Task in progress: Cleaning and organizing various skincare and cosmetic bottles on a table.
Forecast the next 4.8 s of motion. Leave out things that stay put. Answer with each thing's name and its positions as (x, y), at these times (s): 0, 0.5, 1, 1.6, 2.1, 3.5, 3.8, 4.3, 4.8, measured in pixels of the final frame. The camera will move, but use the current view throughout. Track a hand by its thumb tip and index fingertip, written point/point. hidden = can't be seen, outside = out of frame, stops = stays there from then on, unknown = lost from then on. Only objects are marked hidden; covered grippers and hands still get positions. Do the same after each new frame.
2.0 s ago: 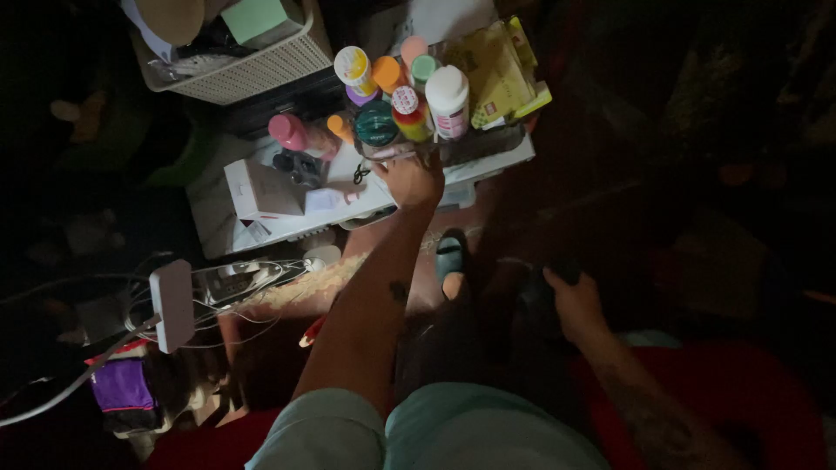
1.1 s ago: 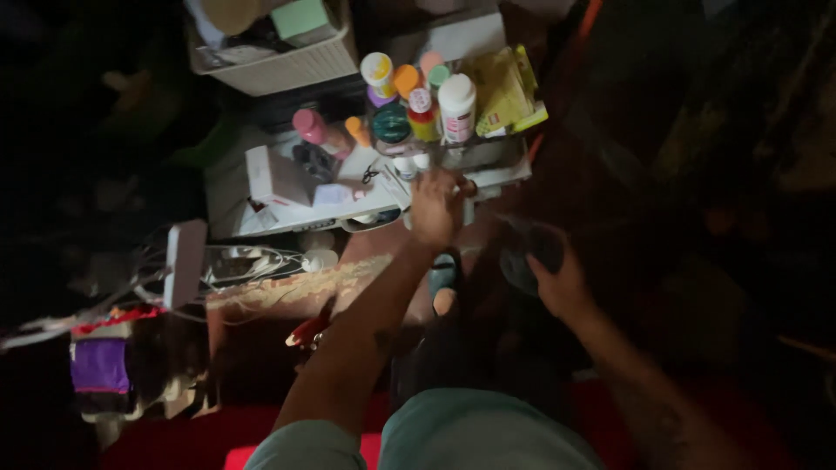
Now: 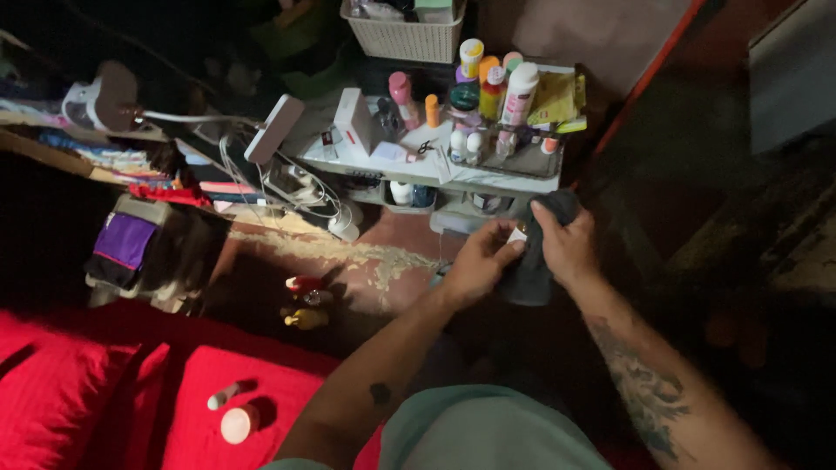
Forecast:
dark grey cleaning cloth: (538, 245) (533, 240) (541, 238) (561, 237) (569, 226) (588, 240) (597, 232) (608, 234) (595, 249)
amber dropper bottle with white label: (517, 235) (498, 245) (502, 249) (509, 234) (529, 236) (560, 215) (575, 220) (583, 225) (576, 235)
left hand: (520, 245)/(522, 231) (498, 262)/(499, 231) (503, 265)/(495, 235) (507, 254)/(501, 229) (530, 250)/(527, 231) (550, 241)/(550, 217) (569, 246)/(571, 223) (580, 251)/(578, 229) (570, 246)/(580, 241)
right hand: (537, 206)/(542, 202) (522, 226)/(517, 217) (523, 208)/(532, 203) (590, 197)/(572, 184) (553, 208)/(560, 192) (619, 196)/(574, 179) (587, 213)/(581, 177) (601, 227)/(605, 195) (588, 220)/(587, 199)

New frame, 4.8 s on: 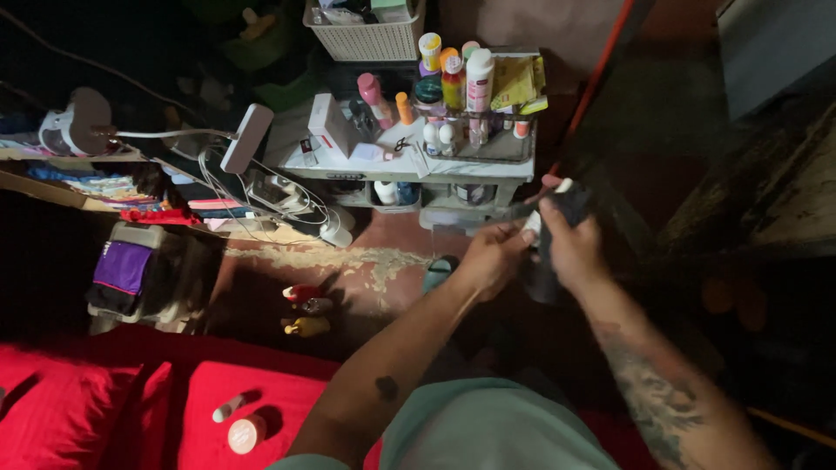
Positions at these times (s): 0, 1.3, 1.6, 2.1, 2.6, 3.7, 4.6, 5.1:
dark grey cleaning cloth: (556, 232) (491, 238) (469, 220) (451, 200) (476, 155) (486, 156) (502, 182) (557, 211)
amber dropper bottle with white label: (537, 221) (470, 217) (445, 201) (397, 169) (397, 157) (397, 141) stops
small clear bottle with pink cap: (478, 132) (478, 132) (478, 132) hidden hidden hidden (481, 172) (511, 186)
left hand: (531, 232)/(542, 226) (479, 219)/(475, 204) (463, 207)/(454, 188) (412, 167)/(404, 159) (405, 162)/(401, 150) (392, 181)/(374, 162) (479, 194)/(487, 181) (510, 202)/(510, 186)
right hand: (545, 205)/(545, 184) (471, 243)/(484, 214) (460, 226)/(463, 199) (442, 198)/(446, 194) (473, 158)/(483, 139) (479, 162)/(492, 144) (493, 177)/(492, 147) (565, 171)/(572, 152)

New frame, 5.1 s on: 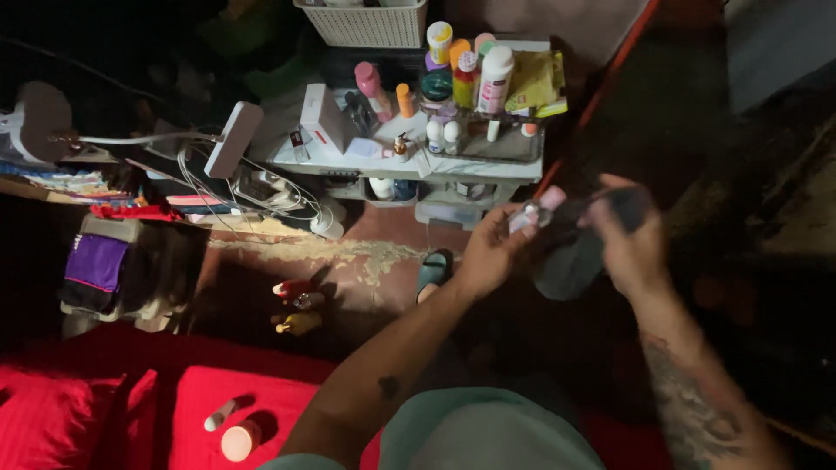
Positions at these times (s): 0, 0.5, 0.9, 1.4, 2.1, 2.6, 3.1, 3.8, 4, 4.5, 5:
dark grey cleaning cloth: (585, 244) (557, 242) (546, 230) (501, 232) (469, 150) (481, 158) (472, 155) (504, 156) (489, 151) (487, 151) (494, 151)
small clear bottle with pink cap: (534, 213) (561, 224) (531, 246) (441, 197) (411, 212) (422, 209) (424, 213) (424, 216) stops
left hand: (532, 229)/(531, 210) (544, 256)/(540, 231) (535, 258)/(531, 238) (440, 208)/(437, 203) (409, 217)/(410, 214) (421, 215)/(418, 211) (423, 218)/(421, 215) (424, 221)/(422, 217) (426, 223)/(424, 220) stops
right hand: (596, 204)/(602, 181) (564, 247)/(550, 224) (547, 208)/(542, 218) (494, 204)/(501, 207) (465, 163)/(469, 134) (475, 168)/(486, 157) (473, 170)/(477, 145) (496, 173)/(513, 162) (484, 174)/(491, 140) (478, 170)/(496, 139) (491, 170)/(500, 138)

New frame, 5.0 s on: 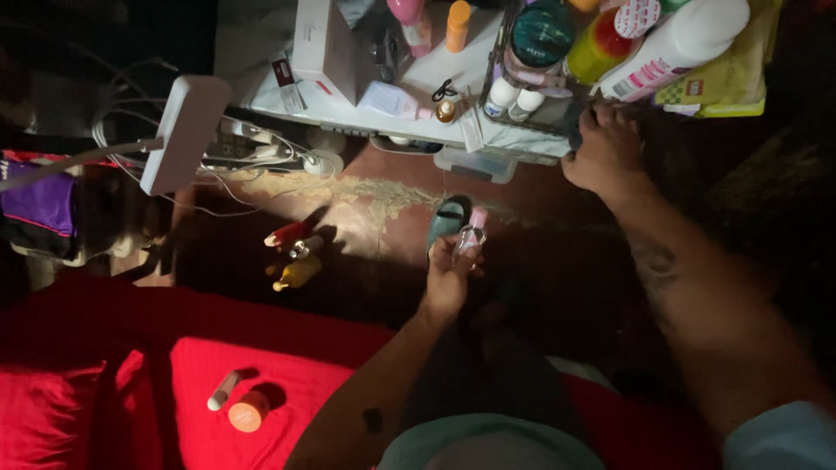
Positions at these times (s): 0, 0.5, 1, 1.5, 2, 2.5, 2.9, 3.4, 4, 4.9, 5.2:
dark grey cleaning cloth: (579, 128) (580, 112) (613, 106) (559, 102) (590, 113) (602, 110) (550, 191) (562, 212) (595, 139) (587, 164) (570, 149)
small clear bottle with pink cap: (472, 235) (468, 242) (458, 244) (459, 246) (465, 248) (477, 250) (486, 238) (484, 232) (448, 246) (464, 239) (460, 239)
left hand: (474, 249)/(469, 239) (470, 254)/(461, 248) (459, 254)/(455, 250) (460, 255)/(458, 249) (469, 257)/(464, 252) (481, 258)/(481, 254) (492, 251)/(490, 234) (500, 244)/(492, 223) (464, 255)/(455, 244) (479, 247)/(474, 240) (476, 248)/(470, 241)
right hand: (569, 155)/(592, 108) (566, 153)/(594, 94) (583, 156)/(624, 102) (557, 155)/(579, 87) (599, 143)/(595, 114) (599, 135)/(596, 106) (568, 186)/(562, 168) (582, 174)/(565, 172) (594, 90)/(610, 92) (578, 115)/(594, 128) (572, 105)/(577, 105)

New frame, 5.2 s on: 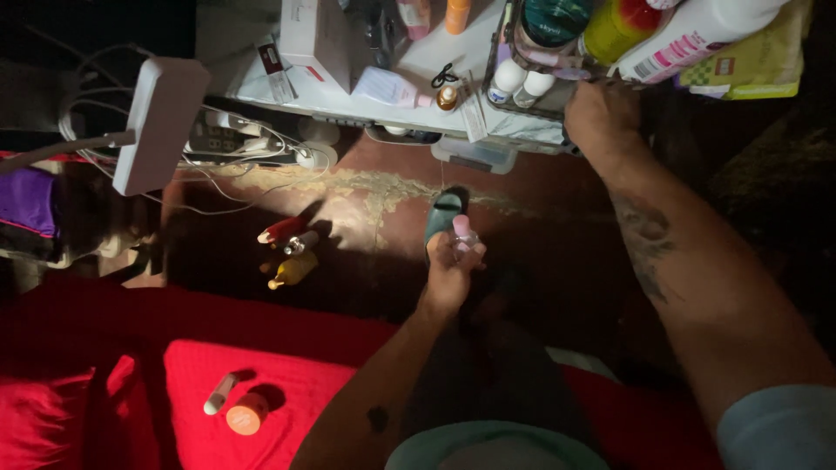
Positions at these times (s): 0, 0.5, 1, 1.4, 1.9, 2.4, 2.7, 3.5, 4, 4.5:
dark grey cleaning cloth: (575, 141) (584, 148) (605, 160) (588, 180) (533, 135) (540, 128) (541, 129) (619, 173) (609, 163) (662, 320)
small clear bottle with pink cap: (464, 238) (465, 236) (467, 237) (468, 235) (467, 235) (466, 230) (478, 227) (484, 229) (481, 216) (545, 255)
slim copper cosmetic tube: hidden (575, 86) hidden hidden hidden hidden hidden (629, 115) (622, 120) (617, 257)
left hand: (481, 246)/(474, 240) (482, 245)/(476, 237) (485, 246)/(478, 238) (485, 245)/(480, 236) (483, 244)/(478, 236) (484, 241)/(477, 235) (495, 238)/(490, 232) (513, 241)/(497, 232) (511, 219)/(509, 211) (592, 271)/(591, 247)
right hand: (577, 95)/(581, 95) (582, 104)/(586, 96) (616, 111)/(626, 109) (619, 123)/(631, 118) (558, 106)/(574, 80) (547, 131)/(561, 82) (548, 132)/(551, 106) (628, 126)/(654, 107) (617, 120)/(636, 102) (633, 294)/(651, 243)

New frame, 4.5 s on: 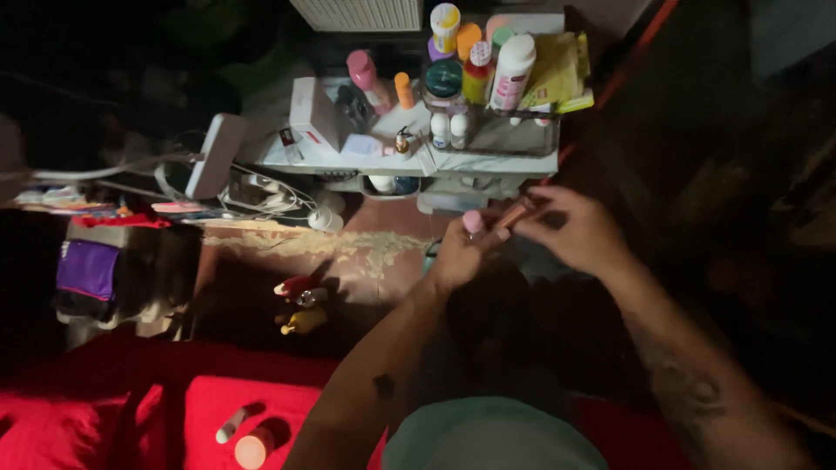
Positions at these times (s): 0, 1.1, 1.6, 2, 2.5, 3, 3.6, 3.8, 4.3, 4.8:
dark grey cleaning cloth: (542, 248) (572, 254) (534, 292) (542, 294) (562, 292) (567, 295) (564, 288) (567, 290) (514, 218) (502, 168)
small clear bottle with pink cap: (473, 227) (495, 292) (475, 299) (491, 299) (494, 295) (487, 266) (497, 263) (483, 251) (484, 198) (449, 197)
slim copper cosmetic tube: (513, 215) (539, 275) (501, 270) (517, 277) (530, 287) hidden hidden hidden hidden hidden
left hand: (505, 233)/(506, 220) (539, 293)/(532, 274) (515, 291)/(518, 280) (523, 302)/(517, 279) (538, 302)/(535, 267) (529, 262)/(530, 251) (537, 267)/(534, 254) (514, 254)/(508, 232) (494, 194)/(497, 180) (457, 202)/(460, 187)
right hand: (519, 231)/(523, 196) (566, 227)/(584, 226) (527, 294)/(529, 273) (543, 284)/(538, 252) (545, 287)/(560, 265) (557, 302)/(563, 270) (545, 277)/(558, 262) (542, 269)/(553, 251) (497, 199)/(504, 184) (502, 146)/(512, 138)

